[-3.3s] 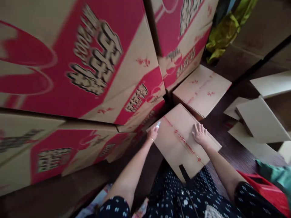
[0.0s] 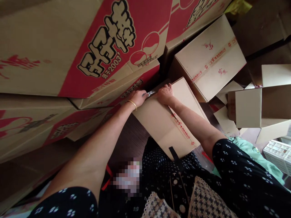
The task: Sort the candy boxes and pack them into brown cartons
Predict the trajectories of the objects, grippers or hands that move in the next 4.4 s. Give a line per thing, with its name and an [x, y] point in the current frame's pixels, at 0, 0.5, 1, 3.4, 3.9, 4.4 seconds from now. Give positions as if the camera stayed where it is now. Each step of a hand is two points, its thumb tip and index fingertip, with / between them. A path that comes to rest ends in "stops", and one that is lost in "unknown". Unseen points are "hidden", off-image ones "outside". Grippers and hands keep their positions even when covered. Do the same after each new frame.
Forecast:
brown carton of purple-and-white candy boxes: [171, 120] [169, 120] [168, 120] [176, 114] [177, 114] [175, 116]
small pale green box cutter: [150, 94] [154, 93] [150, 94] [183, 118] stops
left hand: [148, 94]/[147, 97] [155, 92]/[153, 94] [151, 95]/[150, 98] [183, 114]/[180, 116] stops
right hand: [157, 96]/[158, 95] [159, 94]/[162, 93] [160, 94]/[161, 95] [198, 138]/[197, 139] stops

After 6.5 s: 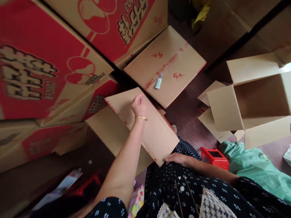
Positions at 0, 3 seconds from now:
brown carton of purple-and-white candy boxes: [134, 130] [114, 148]
left hand: [140, 98]/[140, 96] [105, 198]/[109, 195]
right hand: [164, 161]/[166, 164] [141, 147]/[143, 137]

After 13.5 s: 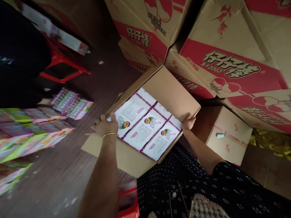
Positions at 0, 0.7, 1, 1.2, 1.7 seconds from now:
brown carton of purple-and-white candy boxes: [145, 121] [149, 121] [149, 113] stops
right hand: [190, 115]/[194, 117] [167, 113]/[159, 104] [190, 94]/[181, 85] [204, 82]/[201, 72] [206, 88]/[201, 80]

